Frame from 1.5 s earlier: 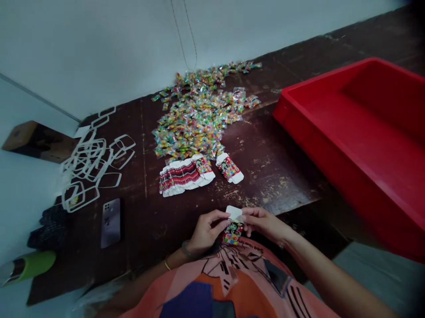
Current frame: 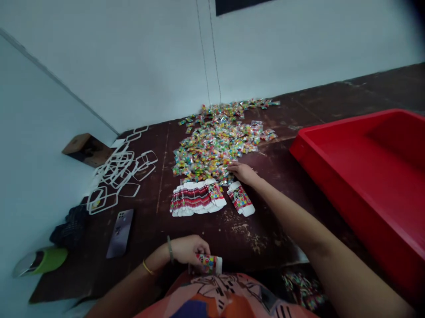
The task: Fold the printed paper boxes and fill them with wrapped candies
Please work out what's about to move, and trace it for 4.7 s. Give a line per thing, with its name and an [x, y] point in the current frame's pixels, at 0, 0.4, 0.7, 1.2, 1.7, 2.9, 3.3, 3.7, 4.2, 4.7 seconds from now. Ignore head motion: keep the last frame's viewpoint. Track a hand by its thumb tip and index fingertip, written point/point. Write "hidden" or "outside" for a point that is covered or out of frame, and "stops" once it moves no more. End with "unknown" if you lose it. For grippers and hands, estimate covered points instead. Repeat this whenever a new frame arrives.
colorful printed paper box: [209, 263] [228, 226] [230, 231] [230, 231] [233, 234] [284, 267] hidden hidden hidden hidden
colorful printed paper box: [241, 199] [241, 199] [241, 199] [241, 199] [241, 199] [241, 199] [248, 197] [238, 210] [233, 211] [237, 239]
wrapped candy packet: [230, 166] [236, 205] [234, 218] hidden hidden hidden hidden hidden hidden hidden
left hand: [208, 270]/[211, 256] [235, 236]/[235, 223] [238, 236]/[237, 223] [231, 226]/[238, 226] [233, 219]/[243, 222] [243, 222]/[245, 216] [236, 211]/[235, 201] [242, 216]/[248, 208] [245, 222]/[243, 213] [239, 233]/[235, 220]
right hand: [232, 171]/[229, 169] [236, 206]/[235, 208] [235, 216]/[234, 218] [233, 228]/[229, 222] [240, 226]/[231, 220] [261, 230]/[255, 224] [252, 201]/[250, 201] [243, 211]/[241, 207] [235, 213]/[236, 210] [245, 230]/[245, 224]

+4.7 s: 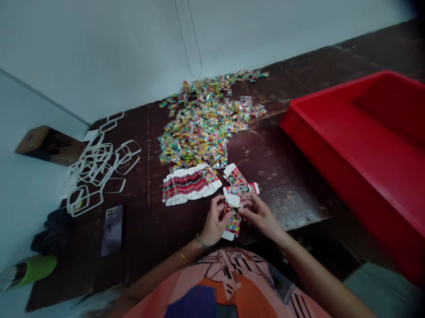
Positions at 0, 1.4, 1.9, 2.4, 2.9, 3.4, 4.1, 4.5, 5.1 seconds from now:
colorful printed paper box: [232, 219] [211, 232] [224, 203] [231, 209] [235, 205] [285, 230] hidden hidden hidden
colorful printed paper box: [242, 190] [242, 190] [242, 190] [242, 190] [242, 190] [242, 190] [237, 205] [238, 211] [238, 235]
wrapped candy packet: hidden [217, 157] [225, 190] hidden hidden hidden hidden hidden hidden
left hand: [235, 213]/[229, 201] [210, 236]/[212, 228] [232, 211]/[230, 196] [231, 202]/[238, 202] [238, 205]/[244, 199] [240, 200]/[243, 194] [249, 217]/[249, 216] [249, 212]/[246, 216] [239, 230]/[241, 230]
right hand: [240, 210]/[239, 204] [221, 161]/[216, 152] [227, 194]/[224, 189] [239, 202]/[234, 198] [242, 200]/[234, 195] [264, 206]/[258, 196] [248, 205]/[244, 197] [246, 208]/[244, 206] [245, 227]/[242, 225]

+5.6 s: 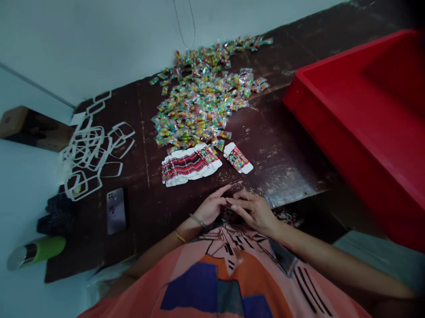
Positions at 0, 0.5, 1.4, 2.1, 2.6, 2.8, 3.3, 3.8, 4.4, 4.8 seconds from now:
colorful printed paper box: [230, 213] [230, 210] [208, 177] [221, 190] [231, 188] [237, 182] [248, 197] hidden hidden hidden
colorful printed paper box: [238, 158] [238, 158] [238, 158] [238, 158] [238, 158] [238, 158] [238, 158] [238, 152] [242, 175] [235, 169]
left hand: [228, 203]/[232, 186] [228, 200]/[231, 190] [210, 186]/[212, 173] [221, 179]/[230, 183] [232, 185]/[238, 180] [236, 180]/[243, 178] [253, 193]/[257, 191] [229, 172]/[230, 170] [244, 178]/[247, 166] [239, 176]/[240, 158]
right hand: [234, 208]/[224, 200] [232, 200]/[226, 199] [228, 135]/[224, 134] [229, 177]/[226, 182] [237, 184]/[229, 184] [243, 180]/[234, 177] [260, 193]/[252, 184] [244, 152]/[245, 150] [247, 169]/[243, 163] [240, 167]/[237, 160]

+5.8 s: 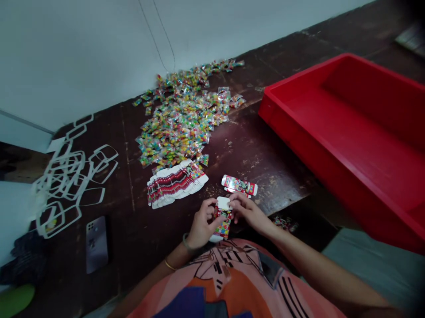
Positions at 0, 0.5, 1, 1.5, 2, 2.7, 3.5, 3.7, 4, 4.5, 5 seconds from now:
colorful printed paper box: [222, 221] [218, 237] [218, 236] [198, 235] [212, 207] [208, 212] [219, 207] [220, 208] [266, 217] hidden hidden
colorful printed paper box: [240, 185] [240, 185] [240, 185] [240, 185] [240, 185] [240, 185] [240, 185] [240, 185] [240, 185] [227, 193] [227, 216]
wrapped candy packet: [203, 159] [203, 159] [203, 159] [198, 160] [209, 191] hidden hidden hidden hidden hidden hidden
left hand: [223, 218]/[217, 204] [217, 225]/[217, 206] [215, 231]/[219, 212] [194, 236]/[199, 228] [219, 216]/[219, 205] [216, 211]/[215, 204] [217, 199]/[225, 198] [223, 201]/[228, 196] [228, 200]/[232, 196] [218, 200]/[219, 194] [215, 214]/[220, 200]
right hand: [229, 207]/[228, 205] [217, 225]/[214, 228] [221, 226]/[211, 229] [204, 166]/[199, 160] [208, 189]/[205, 180] [209, 196]/[204, 191] [222, 196]/[216, 194] [227, 201]/[219, 195] [252, 203]/[246, 196] [234, 213]/[234, 192] [238, 235]/[232, 231]

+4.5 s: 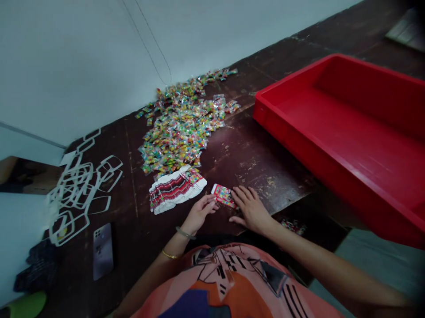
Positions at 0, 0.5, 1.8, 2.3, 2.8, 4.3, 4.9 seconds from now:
colorful printed paper box: [225, 196] [225, 219] [214, 220] [213, 227] [217, 230] [189, 233] [209, 214]
wrapped candy packet: hidden hidden hidden hidden hidden [192, 160] [209, 202]
left hand: [215, 203]/[217, 198] [213, 217]/[218, 203] [221, 225]/[224, 202] [222, 235]/[223, 231] [214, 227]/[210, 213] [191, 243]/[198, 233] [213, 215]/[215, 206]
right hand: [233, 216]/[232, 195] [237, 237]/[231, 234] [220, 212]/[218, 206] [213, 221]/[215, 224] [222, 213]/[223, 218] [197, 165]/[192, 163] [208, 200]/[209, 200]

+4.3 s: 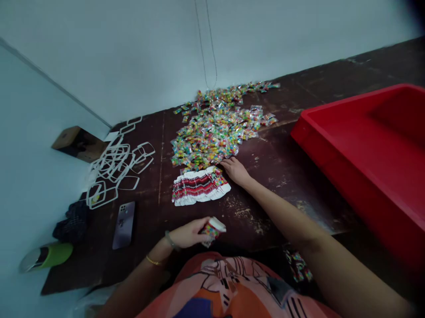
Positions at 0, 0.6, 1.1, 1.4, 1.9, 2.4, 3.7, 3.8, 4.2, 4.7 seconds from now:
colorful printed paper box: [211, 231] [233, 218] [241, 220] [244, 218] [245, 229] [247, 226] [238, 240] [241, 237] [240, 236] hidden
wrapped candy packet: [222, 162] [236, 207] hidden hidden hidden hidden hidden hidden hidden hidden
left hand: [212, 241]/[218, 234] [238, 220]/[239, 212] [241, 223]/[244, 216] [244, 216]/[248, 209] [245, 219]/[248, 221] [251, 228]/[255, 229] [245, 234]/[249, 235] [246, 230]/[251, 228] [243, 222]/[249, 227] [189, 192]/[188, 184]
right hand: [226, 168]/[221, 165] [236, 205]/[236, 204] [241, 222]/[237, 216] [251, 222]/[241, 215] [252, 221]/[244, 216] [256, 223]/[250, 220] [248, 233]/[242, 227] [248, 232]/[245, 222] [249, 230]/[245, 224] [298, 224]/[294, 214]

